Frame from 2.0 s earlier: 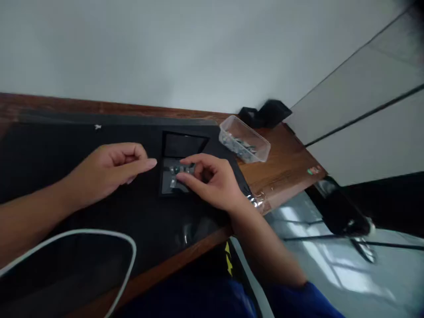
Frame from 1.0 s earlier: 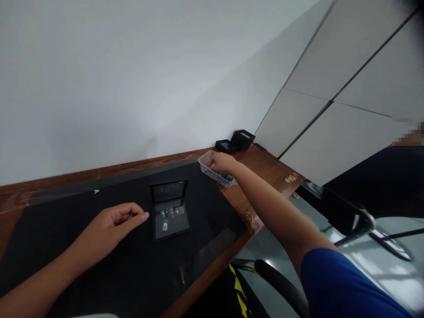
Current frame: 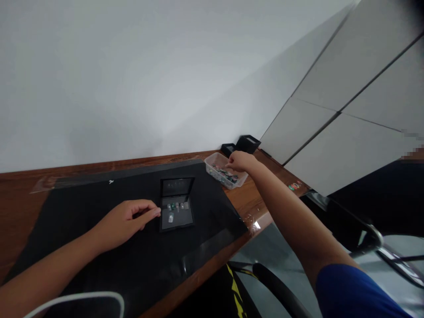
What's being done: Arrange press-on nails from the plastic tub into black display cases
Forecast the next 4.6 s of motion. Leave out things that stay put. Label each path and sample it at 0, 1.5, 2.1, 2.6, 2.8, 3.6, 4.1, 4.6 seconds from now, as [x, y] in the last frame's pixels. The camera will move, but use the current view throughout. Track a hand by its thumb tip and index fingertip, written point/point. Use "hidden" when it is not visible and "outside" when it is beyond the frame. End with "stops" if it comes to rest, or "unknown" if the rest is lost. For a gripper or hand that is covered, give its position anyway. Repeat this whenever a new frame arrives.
silver press-on nail with a ring-shaped gem: hidden [159, 202] [160, 200] [156, 194] [160, 196] hidden hidden hidden
left hand: [163, 209]/[155, 222] [160, 206]/[166, 195] [159, 206]/[166, 188] [156, 199]/[162, 183] [163, 201]/[164, 192] [166, 209]/[167, 209] [169, 221]/[168, 226] [171, 224]/[177, 217]
right hand: [227, 166]/[230, 168] [160, 199]/[166, 208] [158, 200]/[165, 207] [166, 197]/[163, 189] [166, 201]/[162, 189] [162, 217]/[155, 208] [164, 229]/[161, 222] [184, 205]/[184, 199]

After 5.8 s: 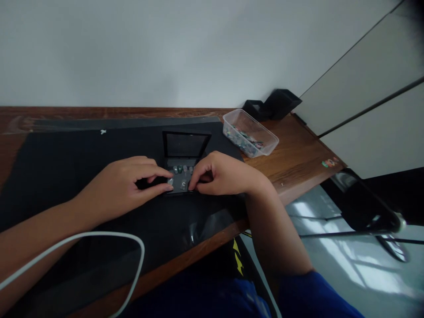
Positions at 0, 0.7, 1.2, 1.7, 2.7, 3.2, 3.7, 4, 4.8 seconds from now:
pinkish-grey glitter press-on nail: hidden hidden hidden hidden hidden [233, 123] [189, 183] stops
left hand: [171, 185]/[172, 178] [172, 184]/[170, 175] [172, 184]/[174, 173] [173, 185]/[172, 176] [166, 180]/[161, 182] [171, 188]/[164, 181] [169, 181]/[165, 182] [154, 168]/[165, 181] [158, 168]/[169, 173]
right hand: [201, 185]/[189, 192] [185, 184]/[187, 180] [183, 185]/[182, 181] [183, 175]/[191, 164] [240, 144]/[237, 143] [233, 123]/[238, 124] [196, 179]/[192, 188] [206, 173]/[199, 179] [199, 176]/[200, 176]

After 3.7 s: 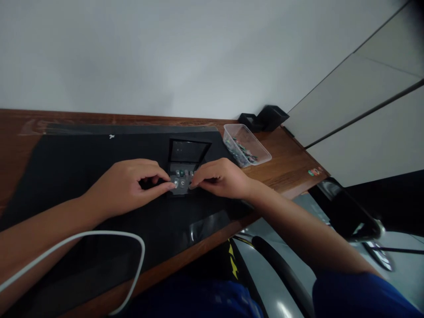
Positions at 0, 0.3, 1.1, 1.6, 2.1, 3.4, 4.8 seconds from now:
left hand: [173, 183]/[168, 184] [161, 170]/[169, 184] [164, 170]/[171, 177] [165, 178]/[167, 164] [160, 164]/[152, 157] [163, 169]/[162, 166] [161, 173]/[161, 177]
right hand: [196, 182]/[192, 190] [206, 176]/[200, 182] [199, 180]/[200, 180] [205, 188]/[212, 190] [239, 150]/[234, 150] [193, 185]/[198, 188] [202, 180]/[208, 188]

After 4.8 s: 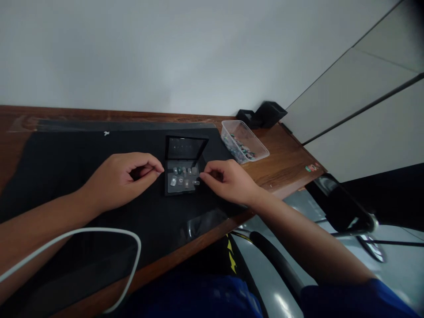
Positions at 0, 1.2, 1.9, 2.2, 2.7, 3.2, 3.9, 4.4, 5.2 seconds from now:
slim grey press-on nail: [197, 183] [194, 183] [198, 194] [217, 197] [206, 181] [183, 201] [174, 186] [183, 184] [194, 182]
left hand: [158, 170]/[159, 174] [157, 170]/[159, 172] [160, 173]/[162, 174] [159, 173]/[161, 174] [161, 174]/[163, 175] [175, 194]/[181, 183] [173, 186]/[174, 194] [167, 177]/[170, 173] [156, 169]/[148, 168]
right hand: [200, 177]/[206, 185] [197, 187]/[192, 183] [195, 199]/[198, 193] [209, 216]/[223, 205] [203, 183]/[201, 181] [189, 199]/[181, 199] [168, 200]/[176, 175] [183, 183]/[179, 170] [189, 188]/[187, 172]

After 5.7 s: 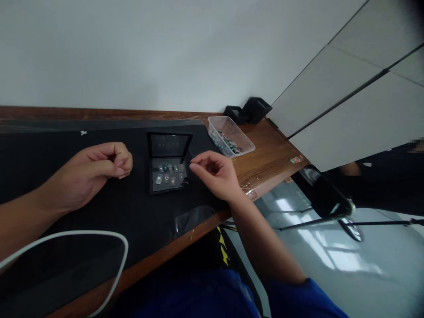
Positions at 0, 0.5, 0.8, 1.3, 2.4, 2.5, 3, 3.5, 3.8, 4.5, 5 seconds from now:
shiny silver-grey press-on nail: hidden hidden hidden [221, 137] [194, 164] [195, 164] [183, 177] [187, 171] [187, 172] [192, 181] [195, 184]
left hand: [125, 168]/[111, 169] [123, 171]/[114, 170] [127, 167]/[120, 173] [129, 167]/[126, 173] [134, 164]/[132, 172] [134, 165]/[133, 172] [134, 167]/[134, 173] stops
right hand: [187, 169]/[191, 166] [237, 145]/[233, 145] [236, 147]/[232, 146] [219, 139]/[221, 139] [194, 170]/[189, 158] [196, 172]/[193, 158] [185, 178]/[179, 179] [190, 174]/[182, 167] [186, 178]/[187, 167] [195, 179]/[190, 174] [194, 189]/[196, 181]

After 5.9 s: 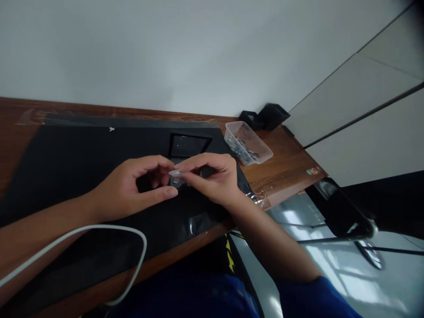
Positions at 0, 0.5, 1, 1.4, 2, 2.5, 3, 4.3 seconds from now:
left hand: [175, 189]/[175, 179] [176, 177]/[175, 175] [171, 171]/[174, 172] [172, 173]/[178, 166] [173, 172]/[182, 170] [172, 172]/[180, 173] [171, 174]/[178, 178] [171, 177]/[178, 183]
right hand: [173, 175]/[174, 175] [172, 187]/[181, 176] [172, 183]/[181, 171] [177, 176]/[179, 171] [168, 181]/[176, 175] [168, 184]/[174, 175] [171, 177]/[178, 172] [253, 141]/[255, 138]

